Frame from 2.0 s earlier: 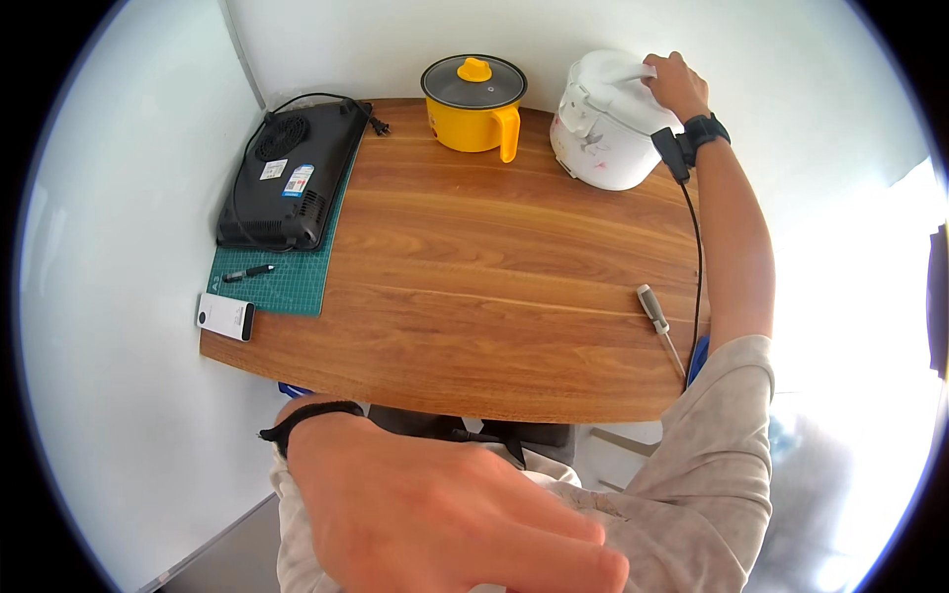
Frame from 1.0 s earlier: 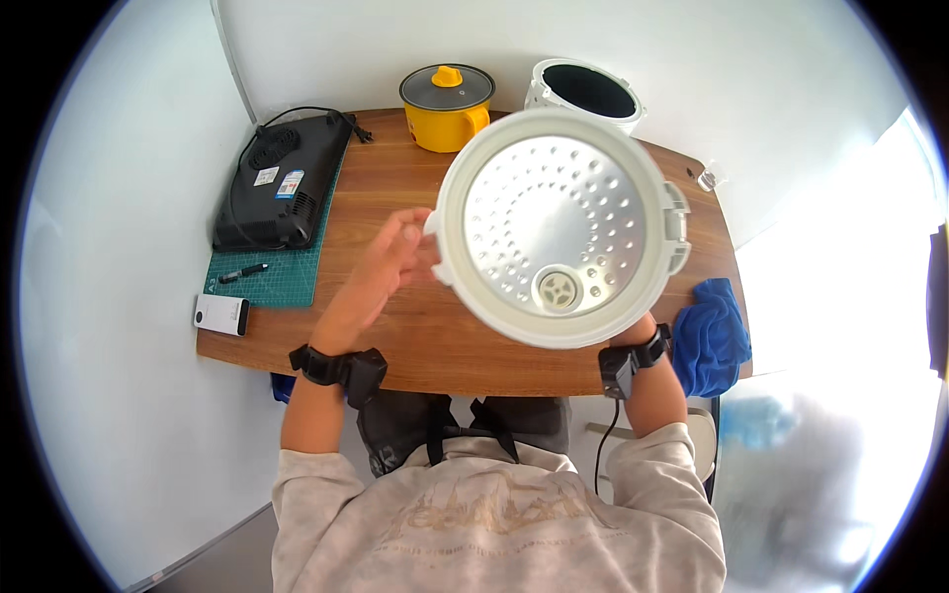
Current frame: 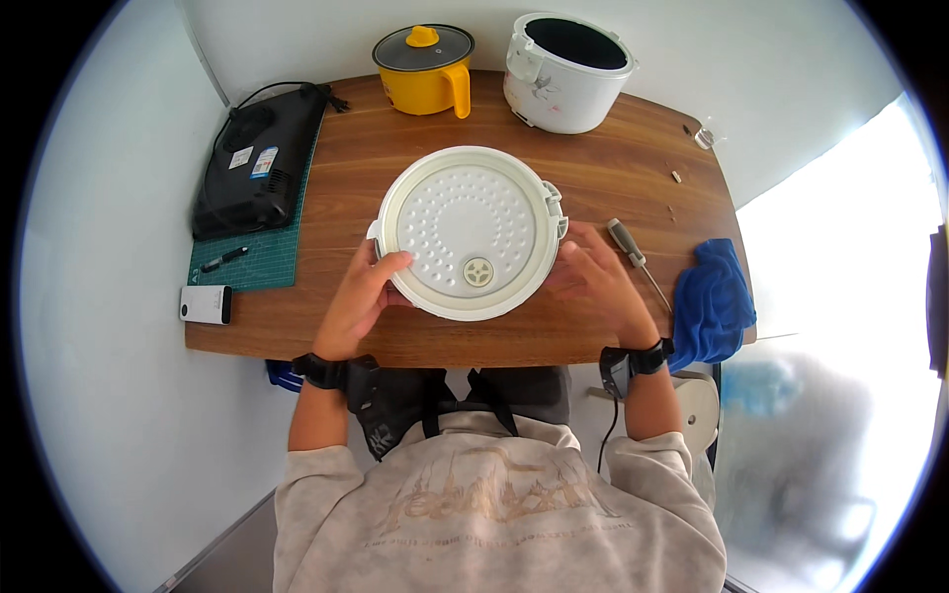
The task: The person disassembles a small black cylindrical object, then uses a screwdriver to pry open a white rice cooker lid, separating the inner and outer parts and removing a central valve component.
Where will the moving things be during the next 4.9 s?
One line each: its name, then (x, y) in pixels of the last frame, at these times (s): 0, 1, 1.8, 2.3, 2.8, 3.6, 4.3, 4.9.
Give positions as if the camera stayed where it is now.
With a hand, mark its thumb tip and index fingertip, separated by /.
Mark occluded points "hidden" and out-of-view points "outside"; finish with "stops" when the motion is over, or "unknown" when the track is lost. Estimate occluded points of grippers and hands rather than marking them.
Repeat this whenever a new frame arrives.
white rice cooker lid: (467, 233) (458, 259) (464, 258) stops
screwdriver with grey and white handle: (638, 259) (638, 259) (638, 259) (638, 259) (629, 244) (647, 273) (567, 317) (560, 326)
left hand: (408, 252)/(404, 231) (402, 268)/(407, 257) (412, 265)/(417, 253) (411, 263)/(416, 253) (413, 263)/(418, 252) (414, 263)/(414, 244) (392, 246)/(412, 241) (391, 244)/(414, 247)
right hand: (561, 247)/(549, 235) (510, 283)/(502, 248) (517, 269)/(516, 235) (560, 246)/(561, 228) (625, 247)/(626, 221) (663, 240)/(679, 229) (506, 318)/(498, 307) (476, 334)/(487, 321)

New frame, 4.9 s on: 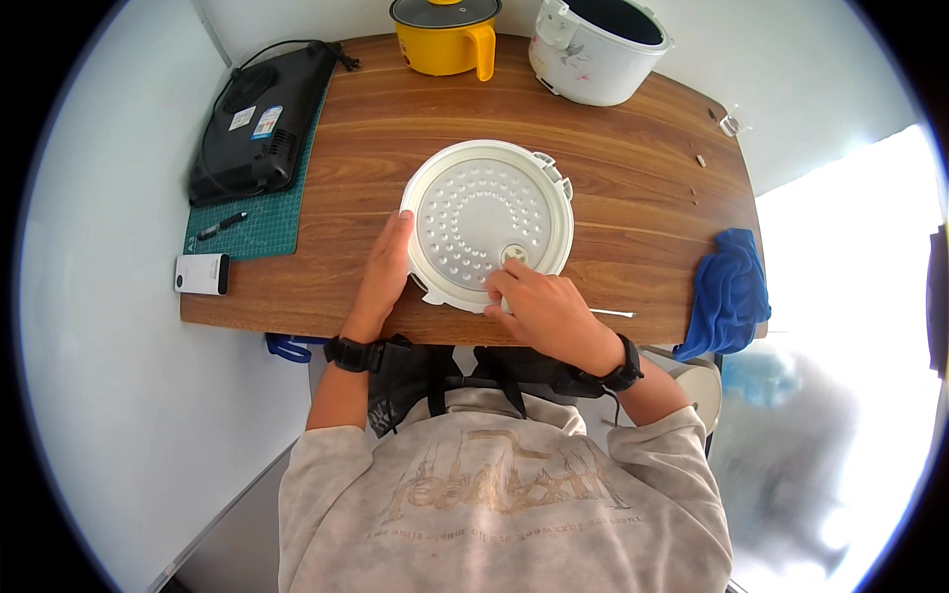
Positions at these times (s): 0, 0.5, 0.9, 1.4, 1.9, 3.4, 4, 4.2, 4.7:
screwdriver with grey and white handle: (581, 308) (530, 290) (539, 285) (640, 257) (694, 273) (634, 279) (593, 275) (591, 273) (589, 268)
left hand: (402, 211)/(426, 215) (403, 212)/(426, 213) (408, 214)/(424, 207) (419, 220)/(429, 218) (419, 215)/(434, 211) (474, 285)/(510, 252) (485, 304)/(517, 271) (489, 308)/(520, 273) (492, 307)/(520, 271)
right hand: (491, 311)/(503, 298) (498, 294)/(509, 291) (512, 280)/(515, 271) (606, 236)/(609, 223) (666, 240)/(666, 228) (601, 270)/(604, 243) (561, 269)/(566, 240) stops

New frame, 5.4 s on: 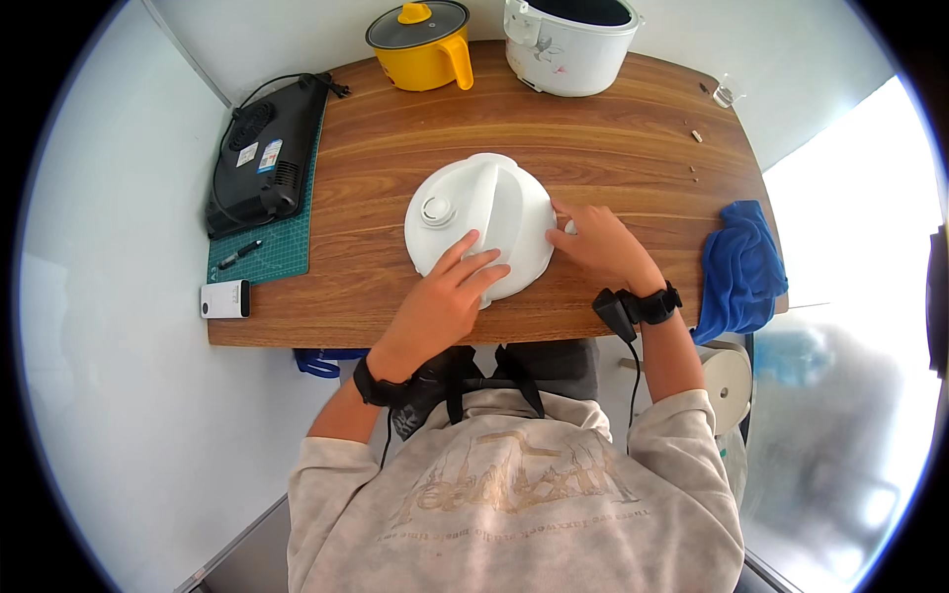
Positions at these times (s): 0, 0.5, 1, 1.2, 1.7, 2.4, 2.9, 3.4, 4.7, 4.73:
white rice cooker lid: (480, 227) (474, 229) (477, 229) (480, 224) (453, 243) (454, 243) (427, 232) (444, 221) (472, 204) (472, 203)
screwdriver with grey and white handle: (572, 230) (566, 221) (608, 219) (641, 238) (630, 272) (614, 282) (580, 272) (507, 277) (588, 304) (588, 304)
left hand: (479, 294)/(504, 276) (451, 250)/(480, 248) (453, 232)/(486, 223) (461, 235)/(485, 213) (466, 219)/(453, 199) (455, 203)/(441, 196) (399, 186)/(408, 169) (388, 183)/(429, 183) (402, 220)/(416, 197) (405, 221)/(416, 198)
right hand: (550, 233)/(551, 215) (546, 226)/(543, 202) (583, 224)/(580, 185) (615, 228)/(612, 178) (620, 247)/(626, 214) (600, 235)/(607, 220) (544, 257)/(540, 243) (455, 306)/(474, 232) (512, 284)/(467, 250) (510, 284)/(468, 249)

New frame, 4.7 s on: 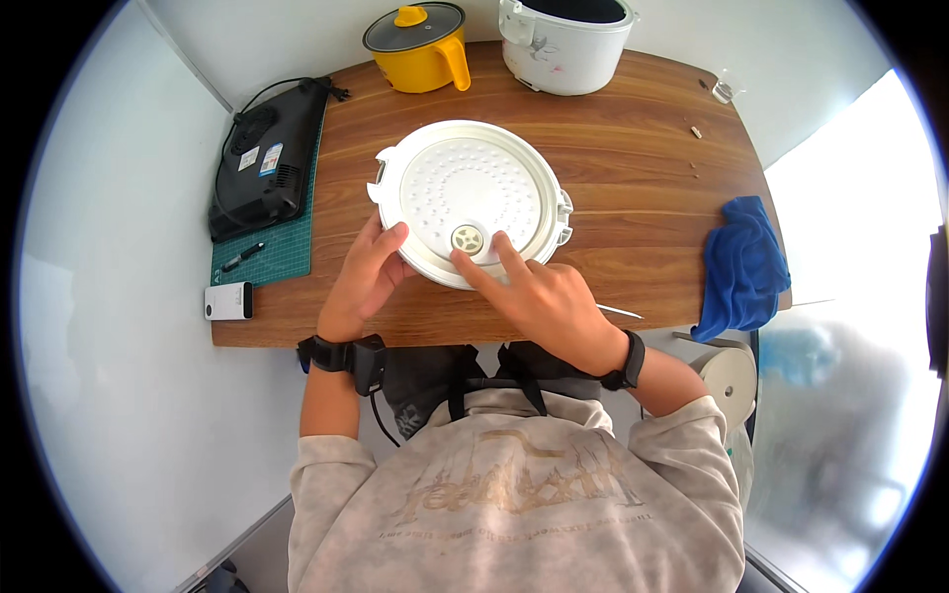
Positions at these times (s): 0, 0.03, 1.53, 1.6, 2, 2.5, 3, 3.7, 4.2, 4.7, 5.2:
white rice cooker lid: (469, 205) (468, 203) (441, 208) (441, 210) stops
screwdriver with grey and white handle: (586, 302) (586, 303) (604, 240) (599, 244) (599, 235) (601, 247) (596, 256) (598, 263) (582, 279) (583, 280) (564, 277)
left hand: (399, 221)/(414, 199) (402, 222)/(414, 199) (380, 239)/(387, 215) (379, 239)/(387, 215) (380, 235)/(386, 213) (370, 214)/(387, 205) (367, 209)/(373, 193) (370, 212)/(371, 192) stops
right hand: (510, 283)/(464, 250) (507, 284)/(464, 249) (624, 251)/(642, 233) (620, 253)/(632, 234) (622, 244)/(626, 228) (615, 251)/(613, 236) (588, 267)/(601, 254) (586, 277)/(612, 262) (570, 291)/(596, 277) (571, 292)/(598, 279) (552, 286)/(595, 293)

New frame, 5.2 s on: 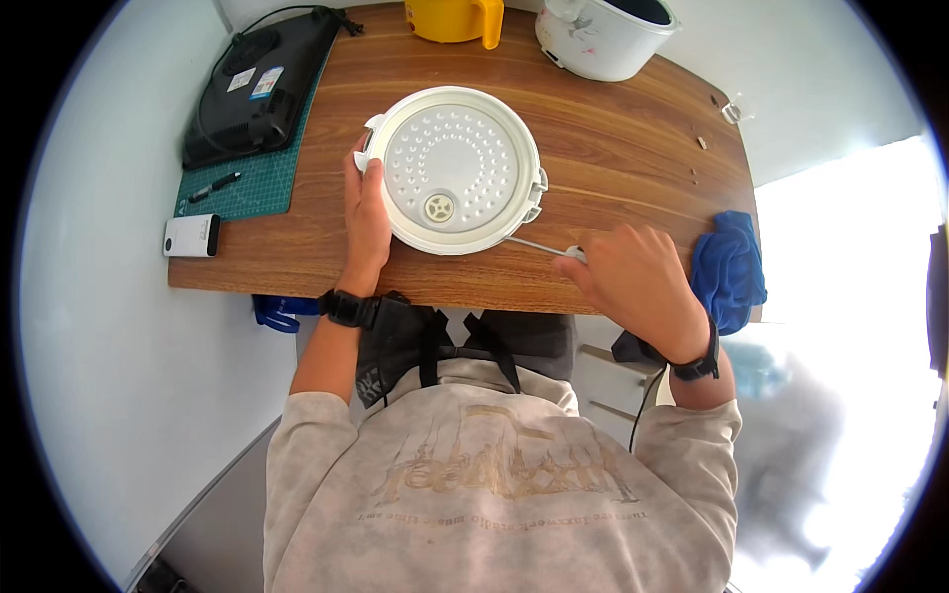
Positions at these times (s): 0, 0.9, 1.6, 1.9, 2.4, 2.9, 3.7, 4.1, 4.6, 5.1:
screwdriver with grey and white handle: (575, 255) (577, 254) (573, 261) (566, 261) (576, 258) (560, 273) (525, 265) (532, 272) (533, 269) (516, 254)
left hand: (374, 159)/(372, 136) (373, 155)/(378, 139) (373, 153)/(380, 139) (373, 151)/(382, 138) (357, 155)/(378, 138) (362, 156)/(376, 138) (361, 157)/(372, 139) (367, 152)/(385, 138) (367, 148)/(386, 133) (375, 142)/(409, 143)
right hand: (563, 262)/(602, 276) (568, 266)/(580, 248) (561, 268)/(572, 259) (559, 266)/(564, 262) (562, 269)/(577, 256) (548, 285)/(582, 283) (530, 282)/(547, 277) (524, 281)/(527, 267) (522, 276)/(526, 262) (530, 256)/(511, 228)

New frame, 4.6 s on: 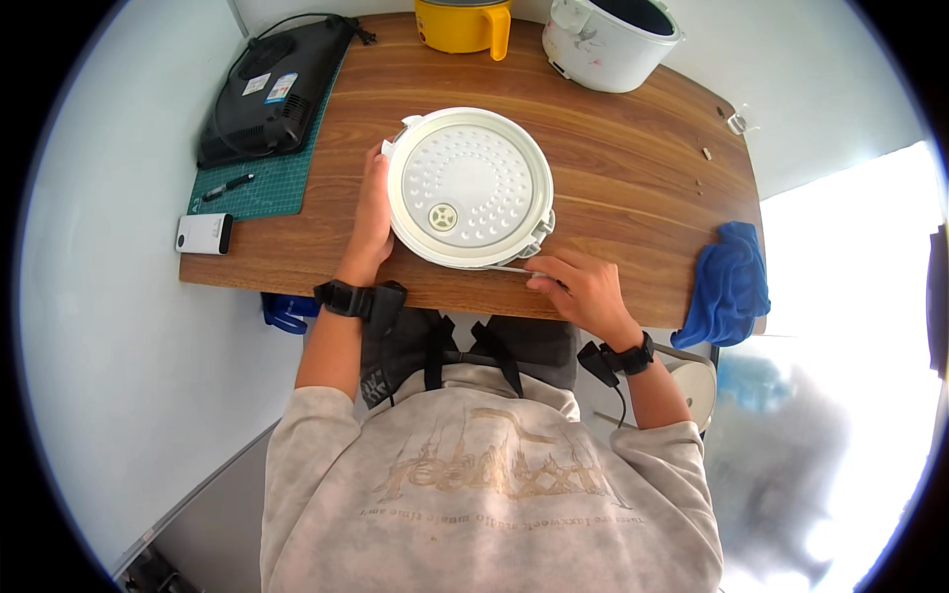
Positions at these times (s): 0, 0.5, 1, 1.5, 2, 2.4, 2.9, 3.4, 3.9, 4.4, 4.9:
white rice cooker lid: (470, 187) (472, 179) (472, 174) (471, 173) (471, 170) (471, 169) (464, 165) (467, 169) (463, 167) (461, 172) (463, 182)
screwdriver with grey and white handle: (540, 274) (523, 259) (535, 252) (546, 246) (510, 245) (501, 246) (500, 238) (538, 244) (532, 243) (528, 254) (526, 258)
left hand: (380, 153)/(398, 140) (388, 148)/(421, 150) (445, 212)/(440, 178) (446, 214)/(441, 177) (470, 244)/(453, 181) (473, 243)/(450, 181) (470, 236)/(449, 178) (469, 234)/(447, 172) (461, 228)/(442, 174) (380, 153)/(423, 154) (378, 156)/(416, 150)
right hand: (529, 281)/(532, 268) (537, 262)/(519, 234) (519, 255)/(508, 226) (519, 248)/(506, 225) (507, 252)/(510, 221) (510, 251)/(511, 234) (516, 248)/(509, 224) (544, 257)/(525, 233) (532, 254)/(514, 236) (526, 263)/(511, 248) (528, 267)/(508, 253)

